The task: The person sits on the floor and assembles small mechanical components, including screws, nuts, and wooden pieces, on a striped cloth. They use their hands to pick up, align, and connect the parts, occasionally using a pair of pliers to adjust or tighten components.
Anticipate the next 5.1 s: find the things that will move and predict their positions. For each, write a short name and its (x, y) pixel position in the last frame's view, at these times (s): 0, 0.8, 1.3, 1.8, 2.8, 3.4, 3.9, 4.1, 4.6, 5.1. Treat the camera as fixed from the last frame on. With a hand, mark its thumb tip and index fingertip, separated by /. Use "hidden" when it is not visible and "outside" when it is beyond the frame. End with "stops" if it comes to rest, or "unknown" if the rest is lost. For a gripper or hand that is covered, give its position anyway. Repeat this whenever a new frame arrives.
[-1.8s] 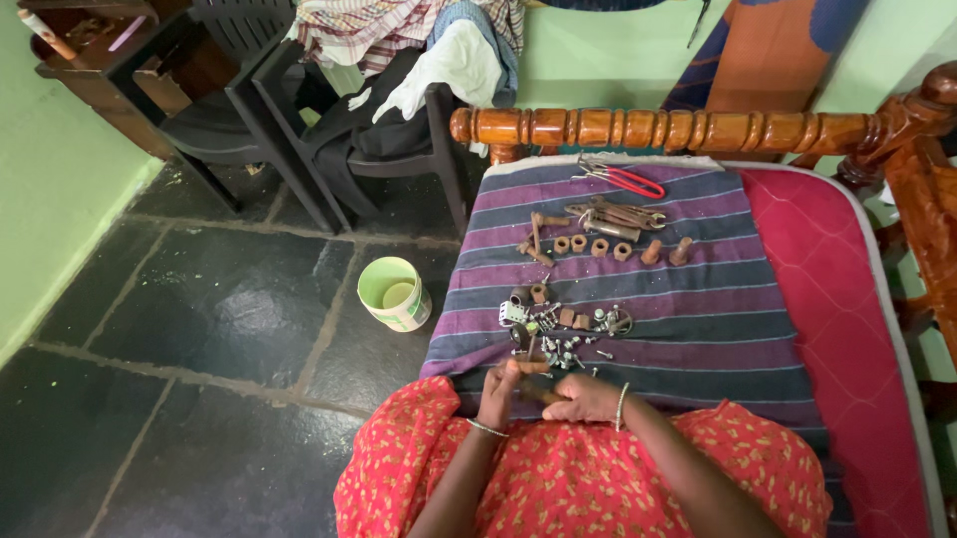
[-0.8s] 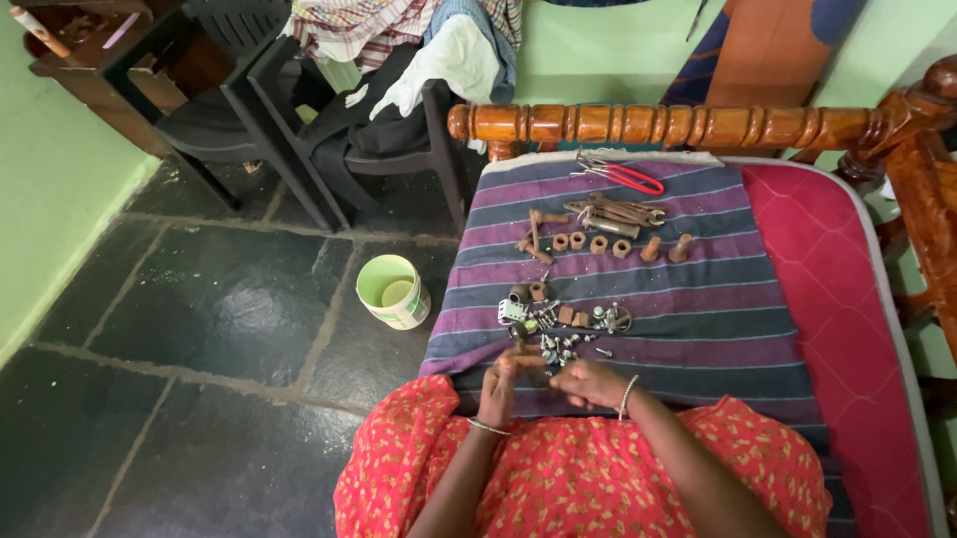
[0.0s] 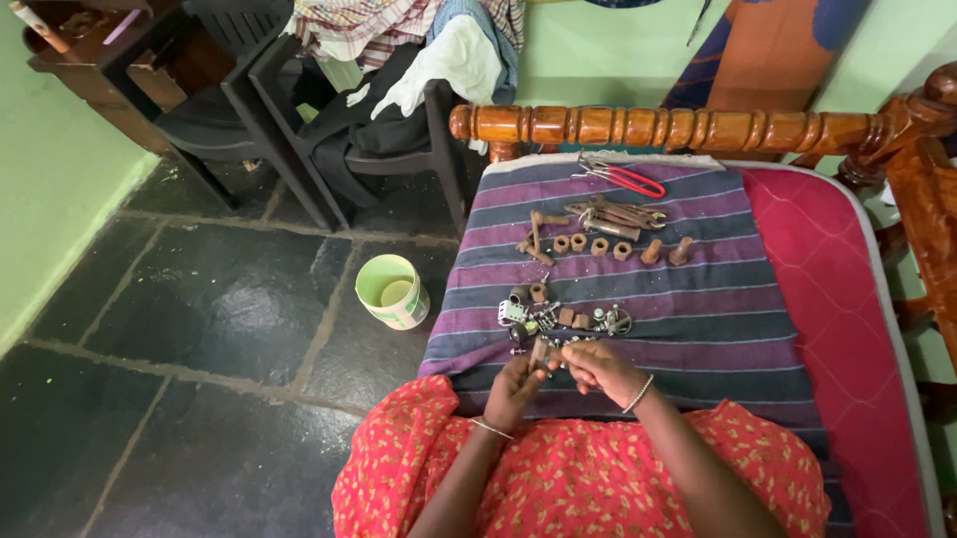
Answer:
rusty bolt with cross rod: (543, 353) (534, 379) (528, 391) (551, 348) (549, 353) (537, 378) (534, 380) (545, 362) (539, 292) (534, 265)
left hand: (541, 371)/(542, 369) (507, 362)/(542, 363) (499, 357)/(536, 357) (528, 367)/(538, 368) (526, 367)/(542, 372) (513, 363)/(542, 370) (507, 361)/(542, 367) (497, 355)/(529, 352) (555, 381)/(552, 383) (554, 372)/(550, 375)
right hand: (568, 351)/(557, 370) (544, 394)/(551, 398) (545, 398)/(551, 409) (570, 344)/(559, 359) (574, 348)/(562, 371) (555, 383)/(560, 400) (552, 397)/(554, 406) (560, 379)/(556, 391) (551, 310)/(545, 322) (539, 265)/(532, 276)

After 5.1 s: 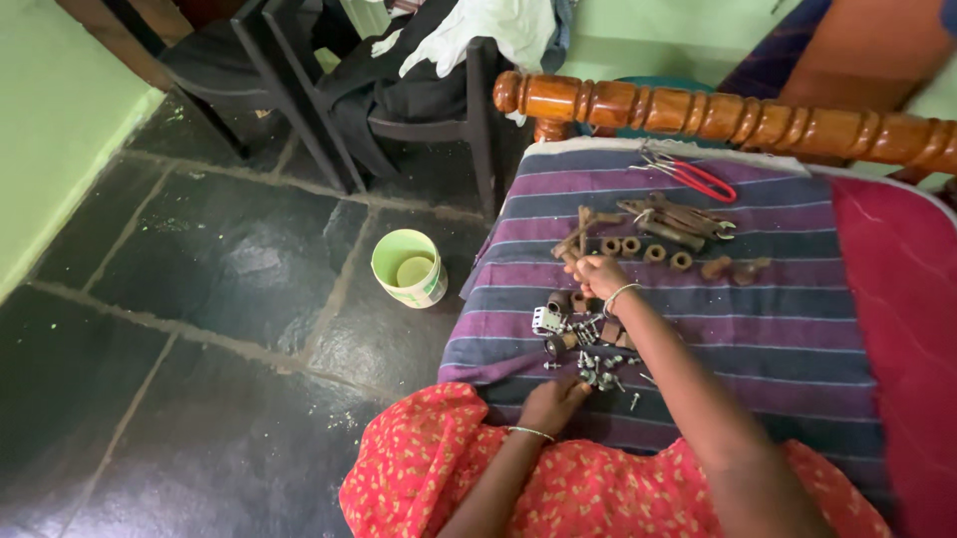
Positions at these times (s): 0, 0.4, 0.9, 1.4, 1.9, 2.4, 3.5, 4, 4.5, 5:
rusty hex nut: (610, 332) (610, 332) (610, 332) (600, 352) (589, 374) (578, 396) (571, 384) (568, 389) (732, 319) (748, 311)
left hand: (587, 388)/(581, 389) (586, 388)/(579, 386) (587, 387)/(580, 386) (586, 393)/(579, 388) (586, 409)/(584, 391) (560, 379)/(572, 384) (560, 378)/(576, 392) (547, 368)/(564, 398) (532, 367)/(558, 378) (541, 368)/(560, 381)
right hand: (577, 260)/(567, 271) (562, 267)/(572, 274) (599, 298)/(601, 292) (602, 355)/(601, 345) (578, 390)/(584, 395) (575, 400)/(576, 393) (573, 391)/(569, 389) (573, 397)/(572, 393) (737, 330)/(731, 320) (746, 312)/(748, 309)

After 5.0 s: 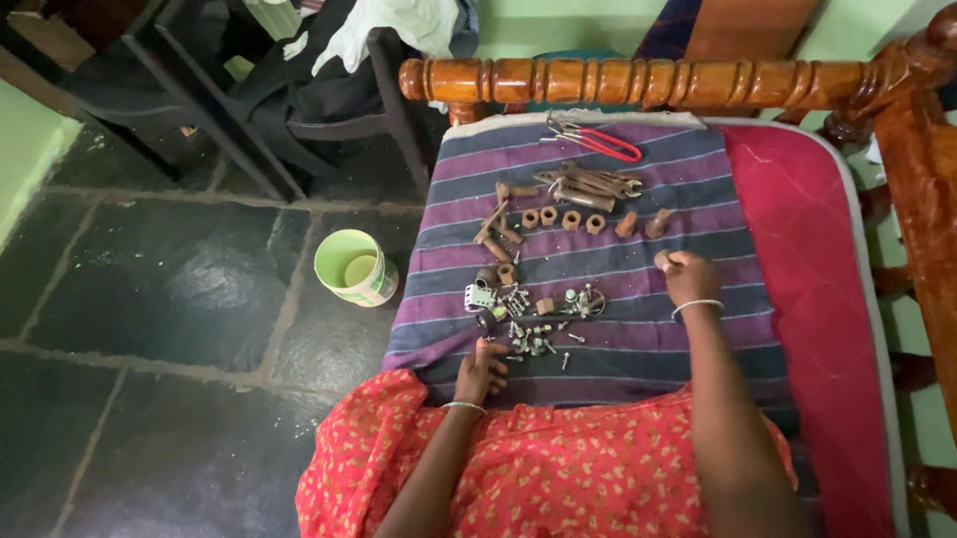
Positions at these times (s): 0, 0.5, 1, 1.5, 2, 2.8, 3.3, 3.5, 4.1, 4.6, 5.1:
rusty hex nut: (595, 224) (595, 224) (595, 224) (595, 224) (592, 225) (601, 266) hidden hidden hidden hidden hidden
rusty hex nut: (571, 220) (571, 220) (571, 220) (571, 220) (571, 220) (571, 220) (571, 221) (571, 222) (590, 227) (597, 227) (597, 227)
right hand: (664, 261)/(666, 258) (658, 270)/(658, 263) (654, 269)/(654, 260) (593, 257)/(588, 235) (592, 247)/(584, 238) (599, 253)/(590, 246) (571, 245)/(562, 209) (574, 233)/(567, 214) (592, 231)/(582, 223) (566, 243)/(549, 228) (570, 239)/(557, 236)

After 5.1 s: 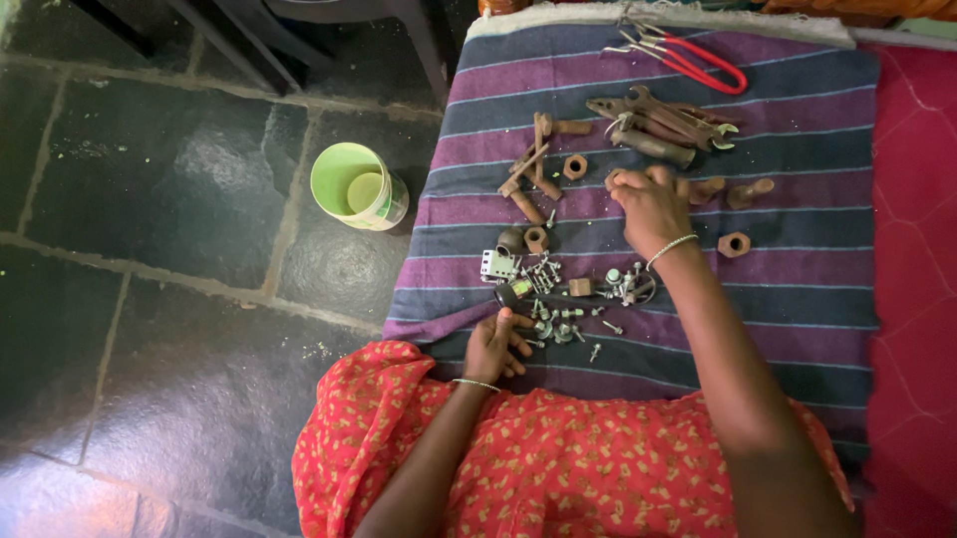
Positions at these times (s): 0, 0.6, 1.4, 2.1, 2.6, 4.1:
rusty hex nut: (580, 287) (580, 287) (580, 287) (580, 287) (580, 287) (531, 335)
left hand: (505, 308)/(526, 323) (502, 308)/(527, 325) (501, 302)/(527, 317) (508, 310)/(530, 318) (507, 310)/(529, 318) (524, 337)/(530, 329)
right hand: (627, 201)/(610, 195) (580, 200)/(565, 181) (719, 244)/(712, 233) (679, 257)/(665, 233) (700, 252)/(686, 242) (540, 344)/(534, 325)

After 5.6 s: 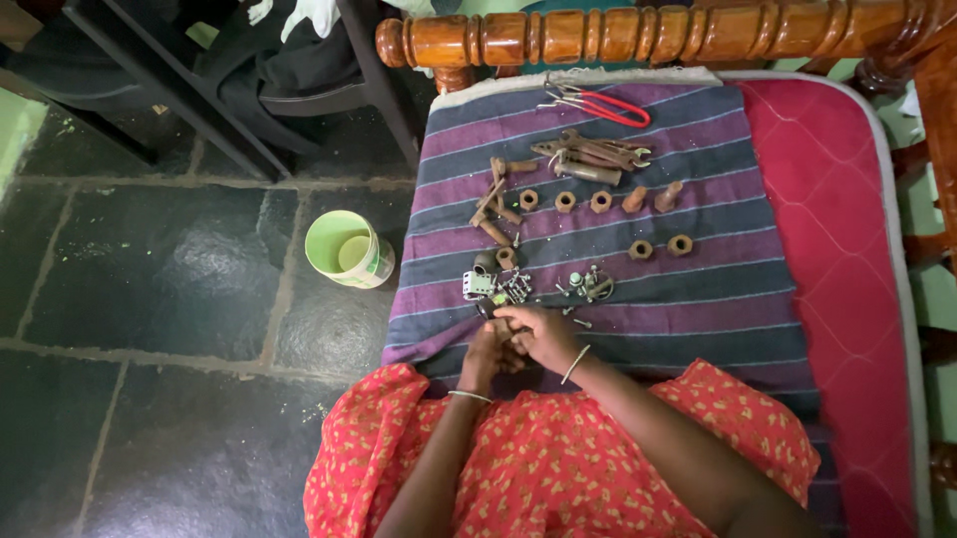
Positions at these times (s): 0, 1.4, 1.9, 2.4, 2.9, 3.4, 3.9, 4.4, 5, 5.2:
rusty hex nut: (502, 327) (592, 242) (591, 247) stops
rusty hex nut: (507, 257) (507, 257) (507, 257) (507, 257) (507, 257) (507, 257) (507, 257) (506, 279) (502, 352) (510, 343)
metal ring with small fittings: (592, 284) (592, 284) (592, 284) (572, 285) (529, 319) stops
left hand: (487, 326)/(514, 328) (490, 324)/(522, 341) (490, 325)/(523, 342) (488, 326)/(522, 342) (489, 326)/(519, 343) (491, 328)/(519, 345) (488, 330)/(518, 347) (493, 327)/(516, 342) (486, 337)/(511, 351) (497, 346)/(510, 345)
right hand: (516, 333)/(497, 312) (596, 247)/(591, 229) (597, 251)/(587, 239) (587, 300)/(568, 277) (527, 327)/(520, 310) (513, 290)/(502, 251) (513, 286)/(511, 271) (503, 283)/(509, 280) (516, 369)/(511, 355) (512, 352)/(515, 349)

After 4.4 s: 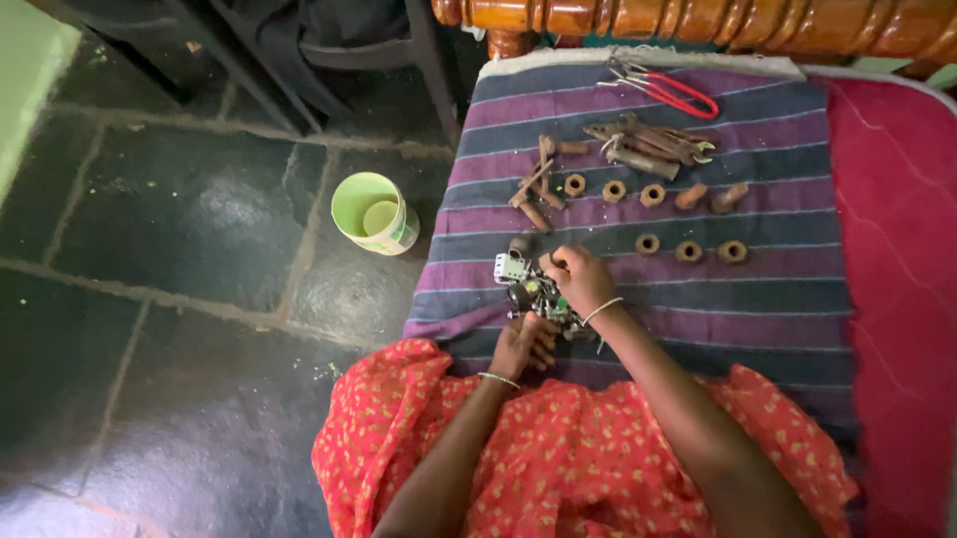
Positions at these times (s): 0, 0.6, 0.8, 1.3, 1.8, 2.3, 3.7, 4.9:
rusty hex nut: (550, 265) (537, 342) (547, 335) (539, 318) (532, 331) (594, 270) (601, 237) (607, 240)
dark metal socket: (520, 247) (520, 247) (520, 247) (520, 247) (520, 247) (520, 247) (520, 247) (530, 303)
left hand: (530, 313)/(551, 329) (522, 322)/(545, 339) (534, 333)/(546, 333) (537, 327)/(551, 335) (510, 313)/(540, 336) (530, 320)/(555, 340) (533, 318)/(552, 337) (545, 323)/(531, 302)
right hand: (547, 268)/(553, 266) (553, 360)/(549, 344) (550, 342)/(553, 339) (544, 330)/(543, 328) (540, 345)/(540, 330) (594, 268)/(599, 265) (608, 247)/(607, 229) (532, 303)/(533, 292)

